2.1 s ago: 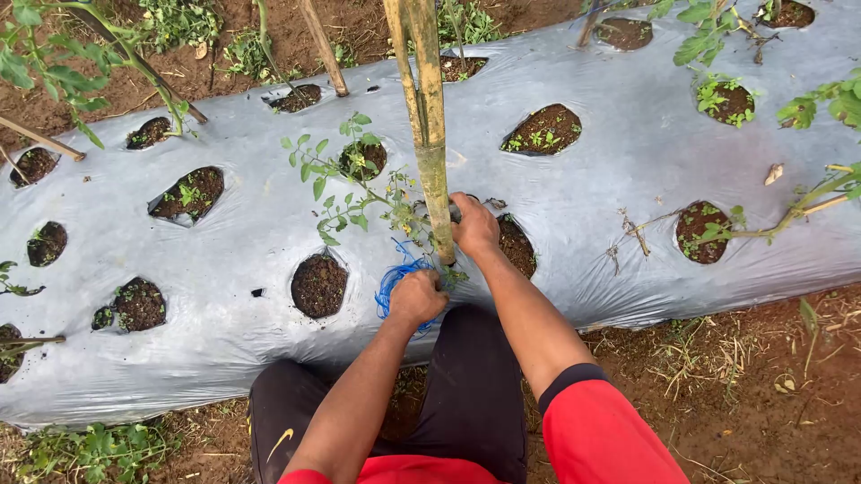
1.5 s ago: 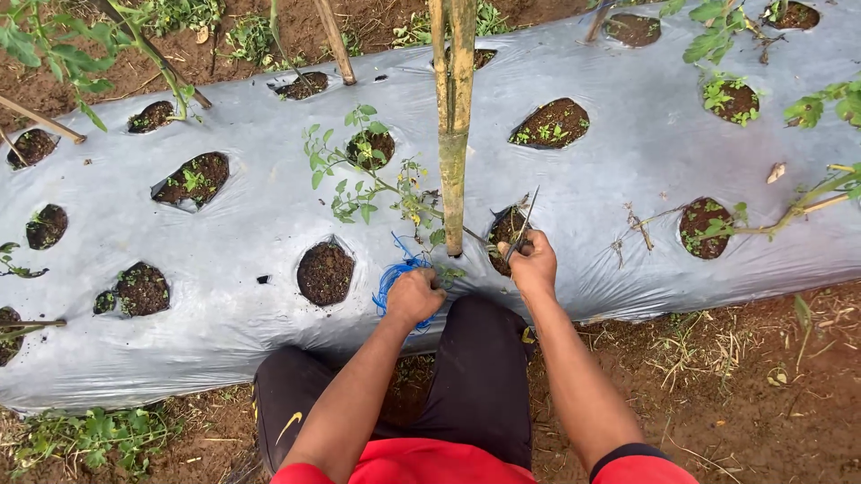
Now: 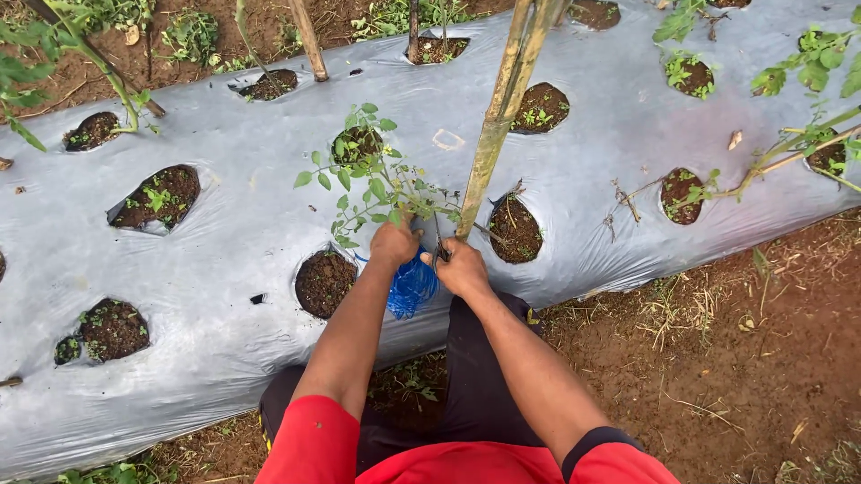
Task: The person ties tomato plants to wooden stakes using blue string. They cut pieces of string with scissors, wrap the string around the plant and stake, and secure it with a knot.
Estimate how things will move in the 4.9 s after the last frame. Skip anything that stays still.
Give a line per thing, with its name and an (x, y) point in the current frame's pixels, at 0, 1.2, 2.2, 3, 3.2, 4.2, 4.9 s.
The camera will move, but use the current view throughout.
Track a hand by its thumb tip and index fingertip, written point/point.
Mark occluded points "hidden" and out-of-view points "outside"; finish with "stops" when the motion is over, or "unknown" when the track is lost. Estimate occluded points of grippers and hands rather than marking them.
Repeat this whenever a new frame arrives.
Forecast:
bundle of blue string: (410, 285) (370, 317) (378, 288) (382, 285) (384, 291) (383, 292) (340, 275)
black-handled scissors: (439, 243) (395, 256) (385, 242) stops
left hand: (422, 229)/(410, 216) (360, 296)/(351, 276) (369, 273)/(368, 261) (378, 274)/(379, 266) (379, 272)/(380, 266) (379, 269)/(378, 266) (322, 263)/(298, 246)
right hand: (428, 254)/(439, 245) (397, 280)/(406, 268) (397, 263)/(403, 257) (404, 263)/(402, 260) (391, 289)/(399, 272) (413, 261)/(406, 255) (512, 215)/(497, 226)

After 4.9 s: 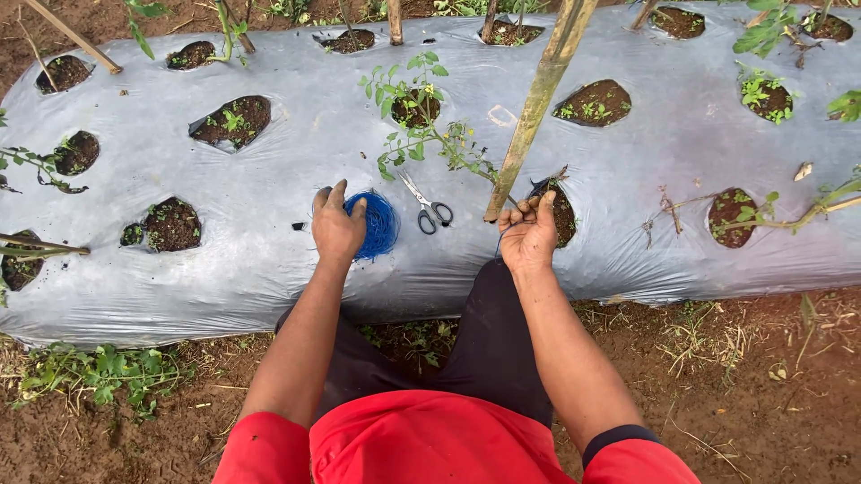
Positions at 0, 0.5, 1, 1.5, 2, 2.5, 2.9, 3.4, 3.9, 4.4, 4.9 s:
bundle of blue string: (374, 225) (339, 230) stops
short piece of blue string: (535, 186) (495, 130) (472, 131) (473, 141) (474, 141) hidden hidden hidden (503, 180) (500, 190) (504, 188)
young tomato plant with yellow flowers: (428, 125) (428, 125) (440, 107) (437, 118) (440, 116) (444, 118) (454, 107) (461, 100) (459, 121) stops
left hand: (361, 204)/(343, 184) (434, 172)/(427, 162) (445, 140)/(436, 132) (460, 150)/(458, 139) (457, 151)/(456, 154) (482, 165)/(485, 173) (494, 173)/(498, 169) (490, 157)/(495, 163) (471, 170)/(474, 173) (507, 194)/(508, 197) (511, 195)/(508, 196)
right hand: (550, 193)/(532, 202) (517, 144)/(512, 143) (478, 136)/(470, 131) (482, 141)/(466, 140) (478, 158)/(467, 140) (493, 164)/(486, 159) (486, 157)/(484, 149) (494, 159)/(494, 160) (517, 162)/(515, 163) (522, 204)/(521, 198) (523, 204)/(525, 200)

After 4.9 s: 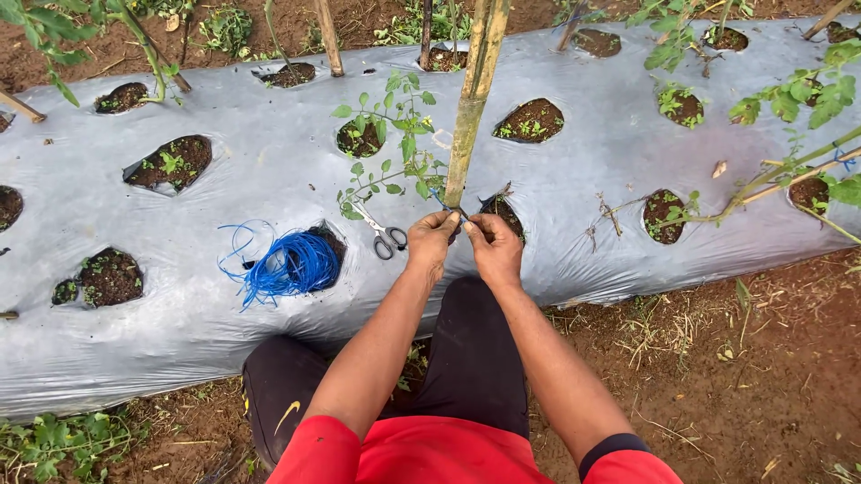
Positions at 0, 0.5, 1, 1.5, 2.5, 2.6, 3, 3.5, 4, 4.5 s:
left hand: (460, 215)/(457, 215) (451, 221)/(450, 222) (450, 218)/(452, 224) (451, 223)/(451, 226) (443, 229)/(447, 229) (445, 228)/(450, 224) (454, 232)/(455, 226) (444, 227)/(448, 230) stops
right hand: (469, 224)/(471, 219) (459, 217)/(461, 215) (445, 212)/(464, 206) (450, 219)/(455, 208) (454, 236)/(454, 239) (453, 235)/(453, 230) (447, 232)/(449, 227) (451, 232)/(444, 223) (455, 229)/(448, 214) (457, 231)/(453, 218)

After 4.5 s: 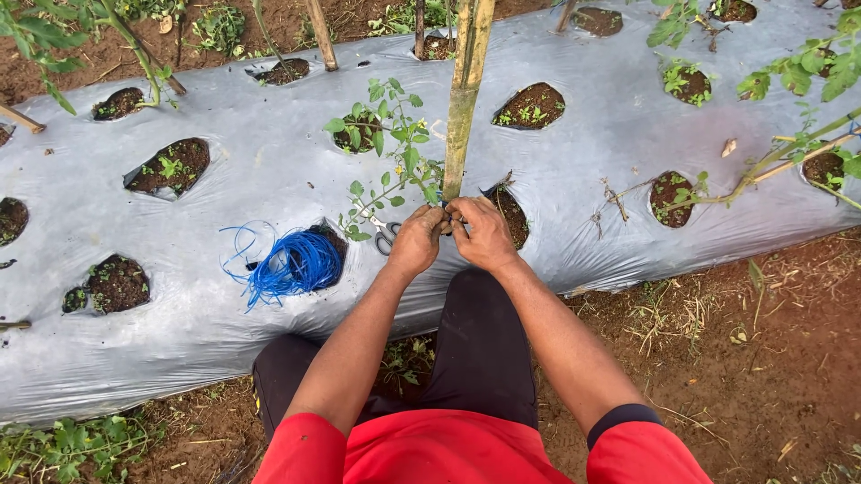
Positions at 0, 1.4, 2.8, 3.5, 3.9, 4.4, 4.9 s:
bundle of blue string: (296, 263) (296, 263) (290, 263) (289, 268) (276, 243) (265, 217) (256, 206)
black-handled scissors: (382, 229) hidden (381, 244) (382, 253) (349, 222) stops
left hand: (445, 221)/(446, 223) (405, 219)/(399, 217) (278, 266)/(270, 251) (285, 262)/(247, 243) (277, 243)/(272, 228) (270, 217)/(272, 207) (265, 211)/(269, 204)
right hand: (454, 222)/(449, 208) (465, 225)/(467, 218) (388, 261)/(392, 243) (390, 272)/(390, 247) (351, 230)/(360, 214) (364, 154)/(373, 137) (370, 137)/(373, 137)

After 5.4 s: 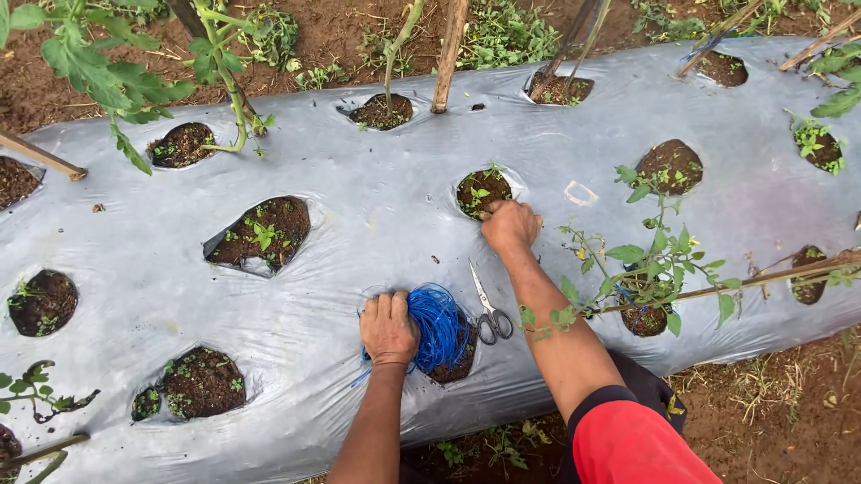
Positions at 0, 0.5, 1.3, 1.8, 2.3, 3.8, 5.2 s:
bundle of blue string: (433, 327) (435, 328) (437, 327) (436, 326) (435, 325) (440, 327) (403, 332)
left hand: (403, 305)/(405, 296) (402, 306)/(406, 295) (402, 307)/(407, 295) (401, 305)/(405, 295) (401, 303)/(405, 294) (406, 309)/(406, 291) (370, 338)/(365, 319)
right hand: (486, 217)/(486, 212) (477, 220)/(482, 209) (469, 211)/(463, 203) (477, 211)/(484, 208) (522, 199)/(525, 192) (476, 180)/(486, 170) (480, 309)/(476, 304)

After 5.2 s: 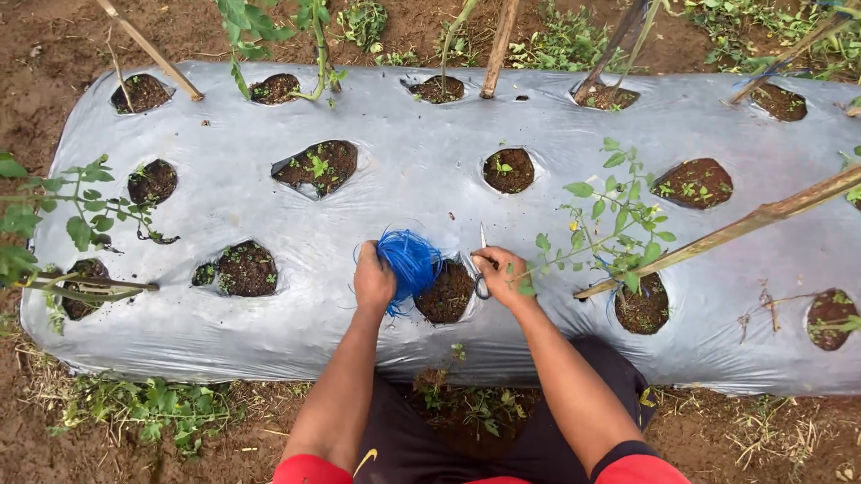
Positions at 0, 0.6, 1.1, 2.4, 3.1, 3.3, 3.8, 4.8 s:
bundle of blue string: (408, 262) (426, 260) (425, 262) (339, 276) (344, 301) (340, 297) (338, 274) (346, 279)
left hand: (380, 262)/(380, 246) (399, 249)/(401, 241) (399, 250)/(401, 244) (309, 266)/(312, 263) (319, 271)/(321, 271) (315, 269)/(317, 267) (303, 265)/(309, 262) (315, 272)/(315, 263)
right hand: (475, 257)/(474, 254) (489, 178)/(489, 169) (483, 187)/(484, 184) (308, 188)/(311, 185) (234, 255)/(240, 252) (234, 245)/(244, 246) (292, 164)/(300, 160) (321, 149)/(311, 149)

